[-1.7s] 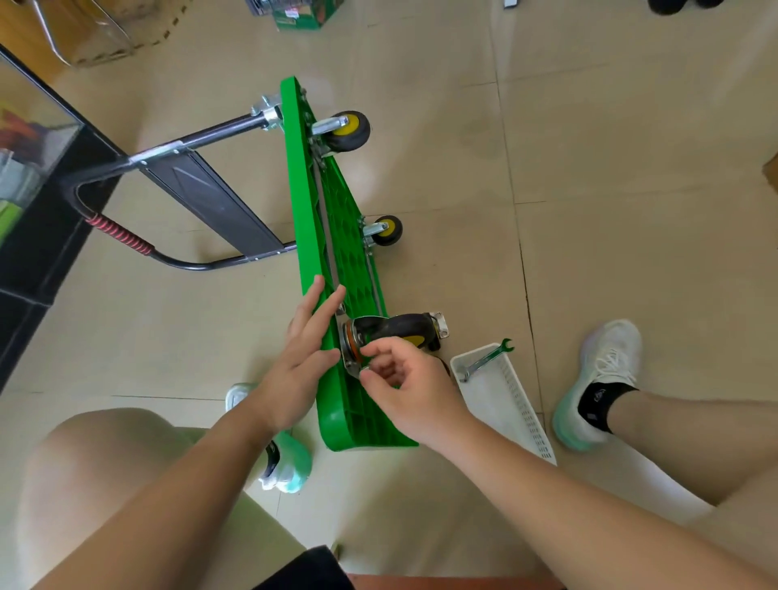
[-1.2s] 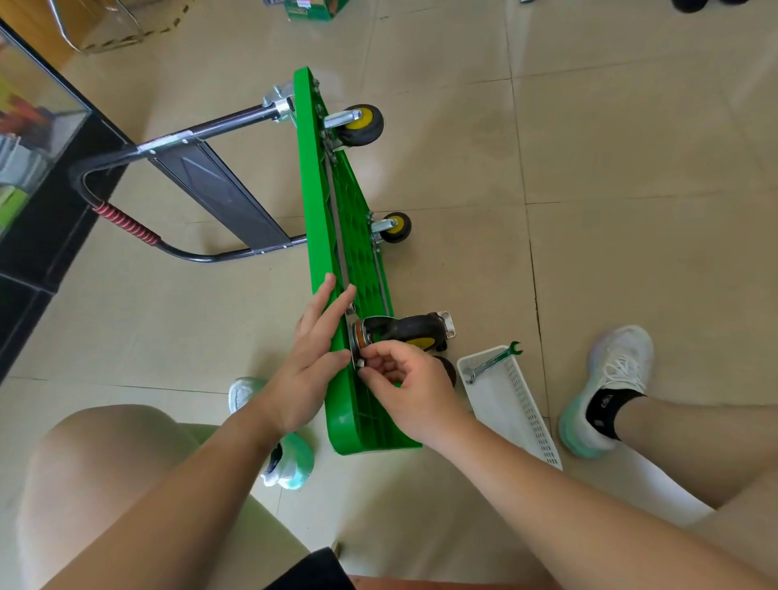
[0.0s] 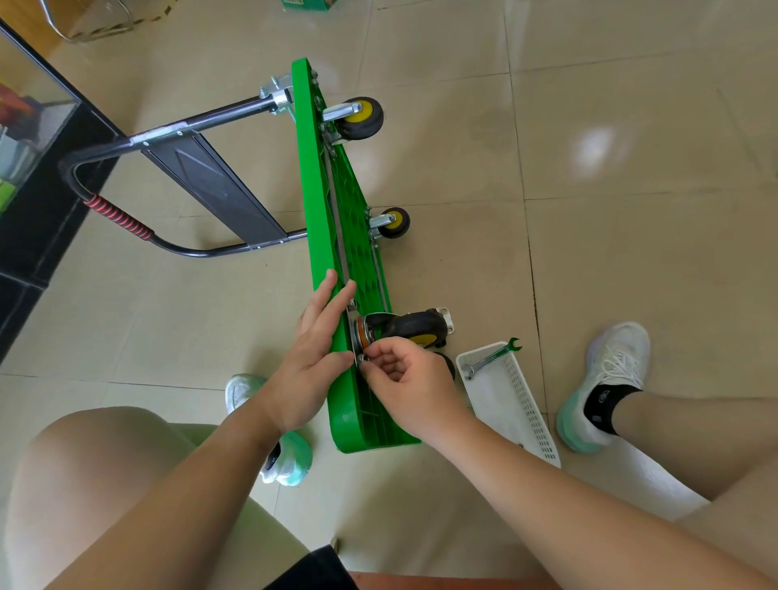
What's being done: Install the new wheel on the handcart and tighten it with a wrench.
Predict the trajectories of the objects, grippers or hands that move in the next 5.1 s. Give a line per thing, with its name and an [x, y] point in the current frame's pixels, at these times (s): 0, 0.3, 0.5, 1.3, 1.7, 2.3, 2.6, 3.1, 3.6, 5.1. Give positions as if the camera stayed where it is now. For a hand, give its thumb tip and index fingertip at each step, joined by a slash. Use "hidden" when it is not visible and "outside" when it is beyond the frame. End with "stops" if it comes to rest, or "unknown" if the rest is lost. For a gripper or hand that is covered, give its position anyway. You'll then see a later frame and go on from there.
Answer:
left hand: [349, 357]/[358, 286] [348, 355]/[357, 285] [349, 357]/[357, 285] [344, 353]/[333, 286] [343, 355]/[329, 289] [344, 355]/[329, 287] [345, 355]/[330, 287] [346, 355]/[331, 288] [344, 353]/[329, 287] [350, 397]/[327, 324]
right hand: [364, 362]/[363, 356] [366, 363]/[359, 346] [367, 363]/[360, 348] [366, 357]/[361, 356] [364, 361]/[359, 350] [361, 362]/[359, 351] [362, 351]/[364, 367] [368, 362]/[370, 385] [362, 361]/[361, 358] [365, 363]/[357, 352]

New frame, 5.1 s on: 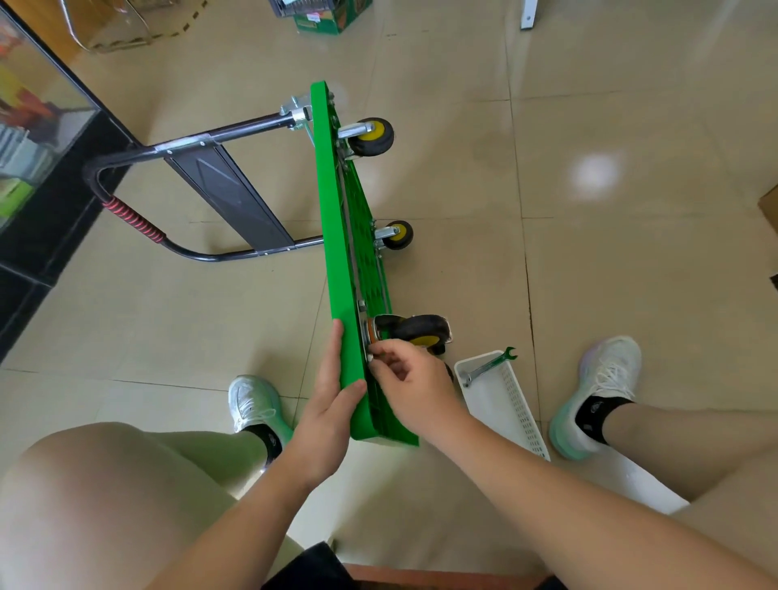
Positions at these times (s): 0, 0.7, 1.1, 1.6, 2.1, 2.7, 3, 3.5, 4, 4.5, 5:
small silver bolt: hidden hidden hidden hidden hidden hidden hidden [481, 392] [405, 369] [383, 368] [378, 364]
left hand: [361, 387]/[343, 321] [360, 388]/[343, 327] [361, 385]/[346, 327] [366, 389]/[353, 332] [360, 390]/[354, 336] [361, 389]/[336, 339] [362, 390]/[336, 339] [366, 390]/[351, 333] stops
right hand: [374, 358]/[367, 348] [372, 354]/[366, 361] [373, 347]/[365, 353] [499, 437]/[500, 432] [514, 468]/[516, 458] [517, 445]/[512, 445] [507, 442]/[507, 444] [476, 396]/[475, 385] [404, 374]/[402, 363] [379, 369]/[380, 363] [377, 361]/[378, 371]

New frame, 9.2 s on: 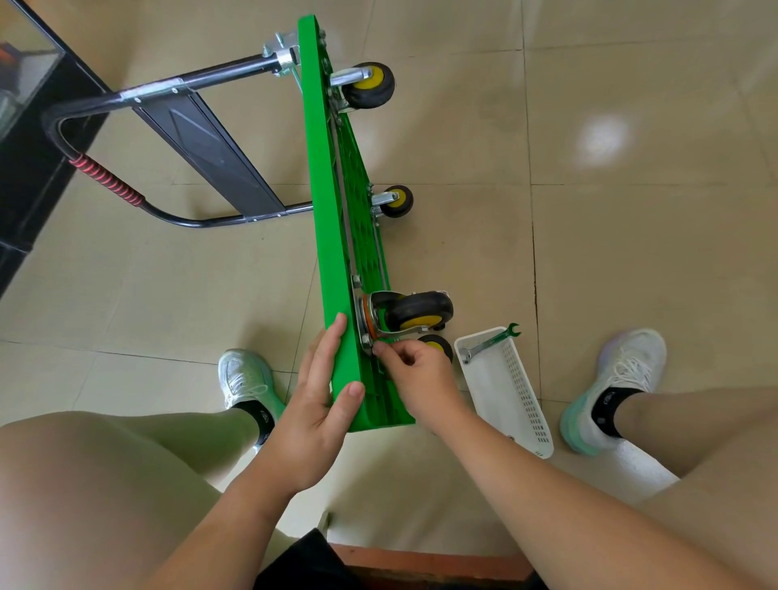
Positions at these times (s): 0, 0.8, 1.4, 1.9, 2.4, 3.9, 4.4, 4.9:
left hand: [359, 379]/[342, 315] [358, 380]/[344, 314] [360, 380]/[346, 314] [359, 377]/[343, 312] [357, 379]/[343, 314] [360, 381]/[347, 314] [351, 356]/[341, 296] [341, 362]/[339, 298]
right hand: [379, 340]/[375, 354] [377, 346]/[375, 353] [378, 349]/[376, 348] [378, 341]/[379, 360] [371, 350]/[372, 358] [370, 341]/[365, 336] [497, 401]/[496, 393] [511, 432]/[507, 428]

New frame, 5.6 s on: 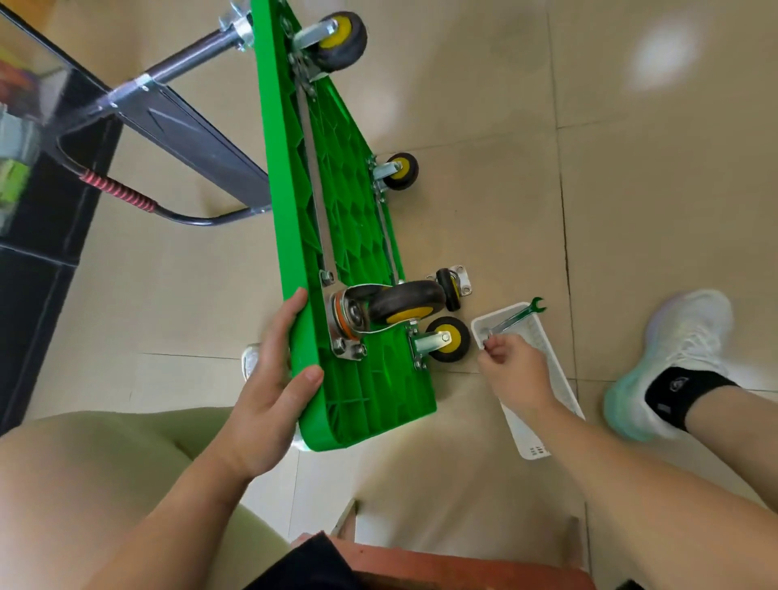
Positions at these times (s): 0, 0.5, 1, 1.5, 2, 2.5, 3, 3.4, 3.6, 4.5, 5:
small silver bolt: [489, 344] [374, 287] [355, 259] [353, 288] stops
left hand: [328, 364]/[305, 296] [309, 350]/[296, 271] [285, 271]/[270, 186] [297, 279]/[282, 193] [296, 283]/[281, 196] [296, 280]/[283, 193] stops
right hand: [478, 352]/[484, 346] [371, 297]/[369, 281] [349, 267]/[348, 246] [346, 296]/[350, 285] [344, 298]/[344, 284] [338, 285]/[352, 293] [338, 280]/[356, 300] [339, 289]/[350, 294] [338, 282]/[356, 300] [339, 286]/[350, 291] [337, 284]/[353, 298]

